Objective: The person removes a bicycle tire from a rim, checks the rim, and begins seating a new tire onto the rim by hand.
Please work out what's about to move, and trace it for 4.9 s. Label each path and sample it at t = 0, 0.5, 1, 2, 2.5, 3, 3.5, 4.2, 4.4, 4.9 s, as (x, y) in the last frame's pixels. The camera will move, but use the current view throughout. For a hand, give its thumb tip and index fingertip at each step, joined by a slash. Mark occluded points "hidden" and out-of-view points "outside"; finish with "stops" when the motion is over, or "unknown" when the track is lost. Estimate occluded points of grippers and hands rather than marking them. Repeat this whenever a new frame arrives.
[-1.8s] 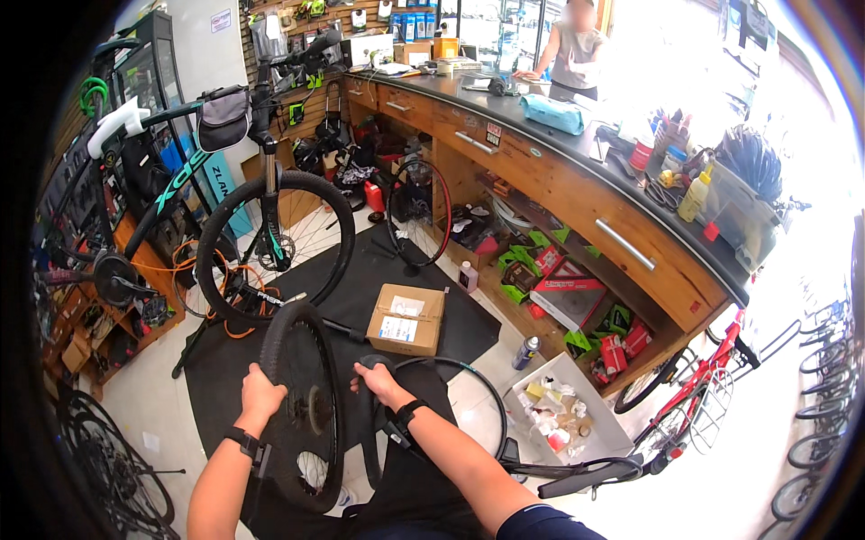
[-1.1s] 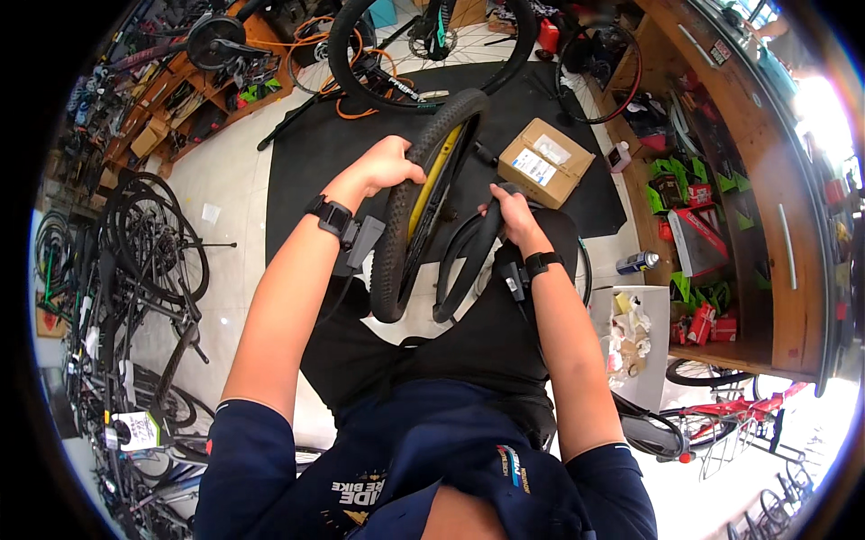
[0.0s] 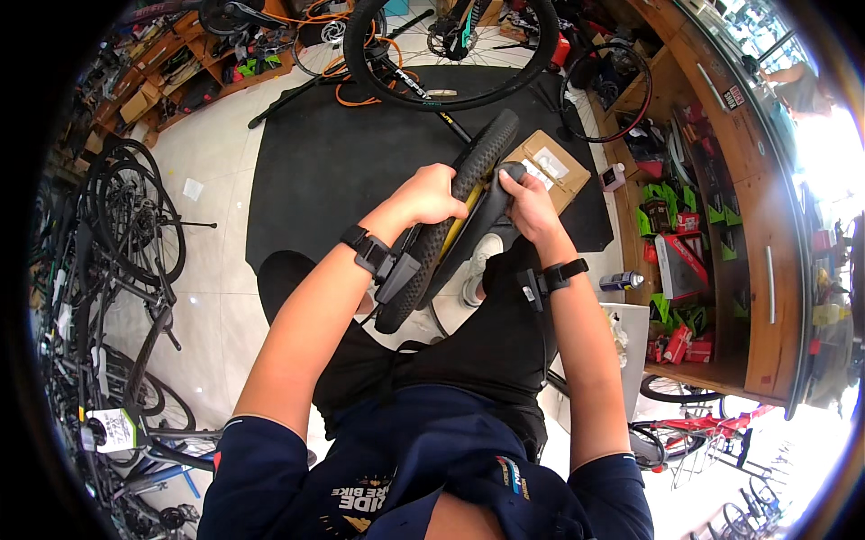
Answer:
bicycle wheel with knobby black tire: (443, 225) (443, 227) (448, 224) (444, 219) (443, 219) (417, 214) (392, 231) (385, 230) (392, 230) (400, 263)
dark gray rubber inner tube: (481, 223) (481, 224) (485, 210) (462, 238) (459, 239) (475, 186) (443, 165) (428, 162) (435, 155) (441, 196)
left hand: (461, 212)/(451, 199) (459, 211)/(449, 199) (463, 209)/(457, 199) (443, 220)/(433, 209) (438, 229)/(433, 215) (400, 205)/(390, 202) (372, 223)/(359, 228) (323, 196)/(338, 197) (353, 217)/(368, 215) (381, 274)/(397, 271)
right hand: (503, 173)/(496, 173) (489, 170)/(491, 176) (488, 166)/(487, 167) (470, 176)/(470, 176) (463, 183)/(455, 187) (421, 156)/(411, 163) (347, 183)/(361, 185) (341, 201)/(358, 197) (366, 220)/(381, 212) (393, 274)/(402, 263)

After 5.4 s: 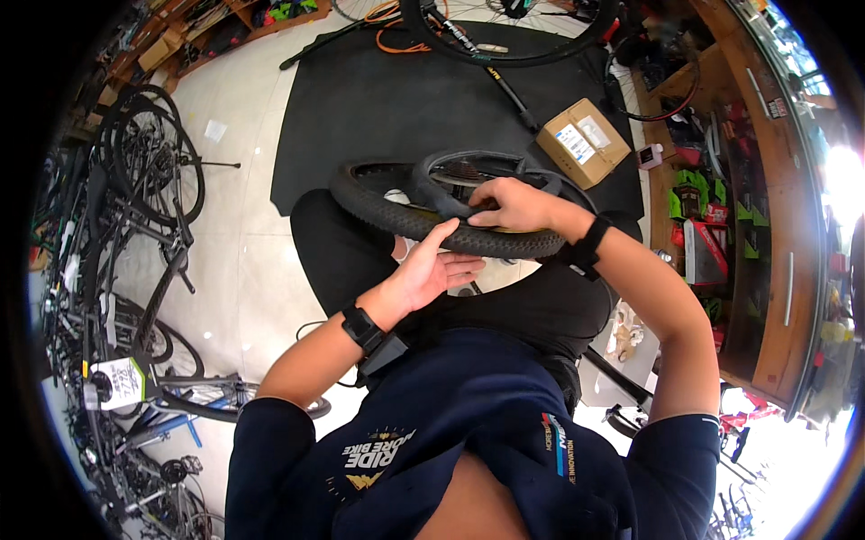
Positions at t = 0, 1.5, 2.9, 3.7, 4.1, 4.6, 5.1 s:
bicycle wheel with knobby black tire: (446, 209) (457, 212) (460, 207) (428, 217) (410, 218) (414, 217) (416, 213)
dark gray rubber inner tube: (466, 173) (467, 173) (474, 157) (436, 157) (421, 158) (424, 155) (426, 150)
left hand: (452, 222)/(475, 243) (435, 219)/(402, 221) (449, 263)/(445, 229) (350, 258)/(364, 222) (370, 273)/(379, 232) (370, 278)/(376, 242) (372, 278)/(382, 240)
right hand: (476, 222)/(474, 206) (462, 229)/(466, 223) (494, 236)/(495, 239) (470, 250)/(470, 252) (433, 251)/(437, 256) (444, 265)/(445, 260) (445, 271)/(439, 275)

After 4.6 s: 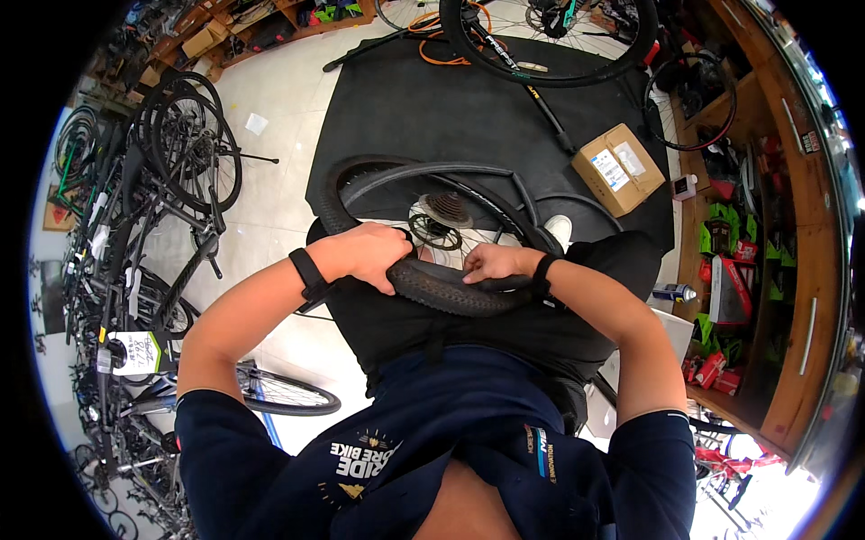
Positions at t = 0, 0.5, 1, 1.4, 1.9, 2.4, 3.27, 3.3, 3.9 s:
bicycle wheel with knobby black tire: (438, 234) (440, 230) (439, 228) (440, 219) (455, 243) (453, 239) (453, 232) (455, 232) (481, 228)
dark gray rubber inner tube: (453, 171) (455, 167) (451, 167) (452, 170) (488, 182) (490, 180) (489, 180) (490, 180) (499, 184)
left hand: (389, 290)/(398, 255) (390, 290)/(403, 254) (423, 291)/(435, 267) (413, 265)/(425, 232) (378, 284)/(388, 247) (408, 294)/(399, 263) (431, 307)/(433, 271) (433, 305)/(435, 268) (395, 255)/(403, 212)
right hand: (465, 283)/(466, 278) (464, 290)/(459, 292) (497, 271)/(493, 265) (493, 257)/(490, 263) (483, 287)/(478, 287) (467, 274)/(460, 277) (485, 277)/(482, 279) (495, 275)/(492, 277) (500, 251)/(499, 258)

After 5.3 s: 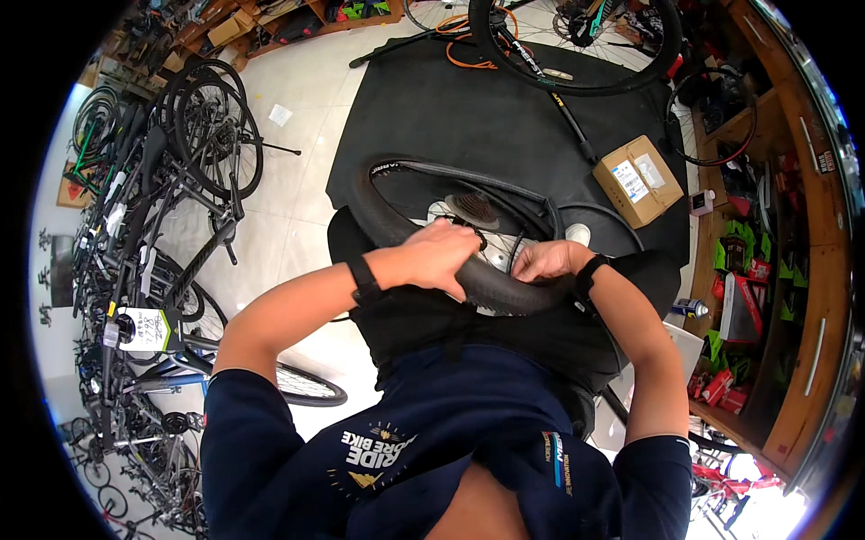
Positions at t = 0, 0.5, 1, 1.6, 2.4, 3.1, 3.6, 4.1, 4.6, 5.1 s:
bicycle wheel with knobby black tire: (459, 232) (459, 240) (454, 237) (466, 242) (456, 246) (444, 242) (472, 224) (473, 244) (472, 244) (464, 239)
dark gray rubber inner tube: (497, 186) (498, 199) (500, 202) (521, 215) (525, 227) (522, 227) (534, 222) (551, 262) (552, 281) (541, 277)
left hand: (462, 297)/(467, 254) (394, 281)/(402, 245) (453, 304)/(446, 266) (417, 274)/(416, 234) (471, 306)/(453, 274) (455, 311)/(437, 283) (461, 243)/(454, 209) (404, 273)/(407, 242) (451, 303)/(445, 270) (444, 291)/(445, 256)
right hand: (515, 283)/(514, 289) (507, 296)/(501, 296) (498, 292)/(491, 293) (501, 276)/(497, 282) (519, 291)/(515, 290) (508, 292)/(497, 289) (530, 244)/(525, 245) (505, 296)/(496, 301) (539, 287)/(531, 282) (503, 283)/(493, 284)

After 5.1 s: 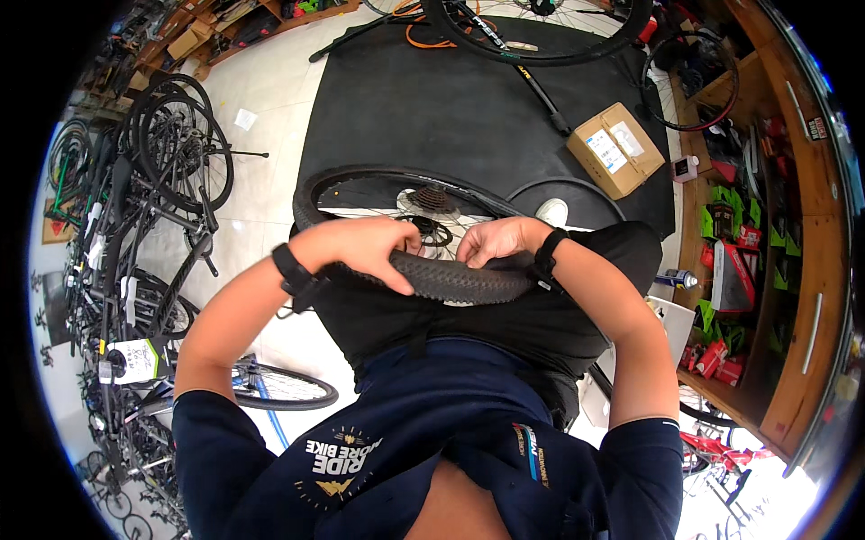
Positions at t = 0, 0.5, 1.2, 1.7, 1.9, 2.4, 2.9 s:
dark gray rubber inner tube: (511, 263) (508, 266) (505, 274) (496, 270) (496, 273) (491, 269) (518, 269)
left hand: (404, 292)/(404, 253) (420, 305)/(421, 276) (347, 277)/(357, 247) (394, 294)/(388, 254) (395, 295)/(392, 250) (431, 302)/(416, 271) (452, 307)/(427, 272)
right hand: (471, 273)/(461, 274) (494, 271)/(486, 262) (481, 284)/(474, 285) (475, 261)/(463, 256) (454, 274)/(446, 273) (450, 275)/(437, 276) (501, 270)/(493, 265)

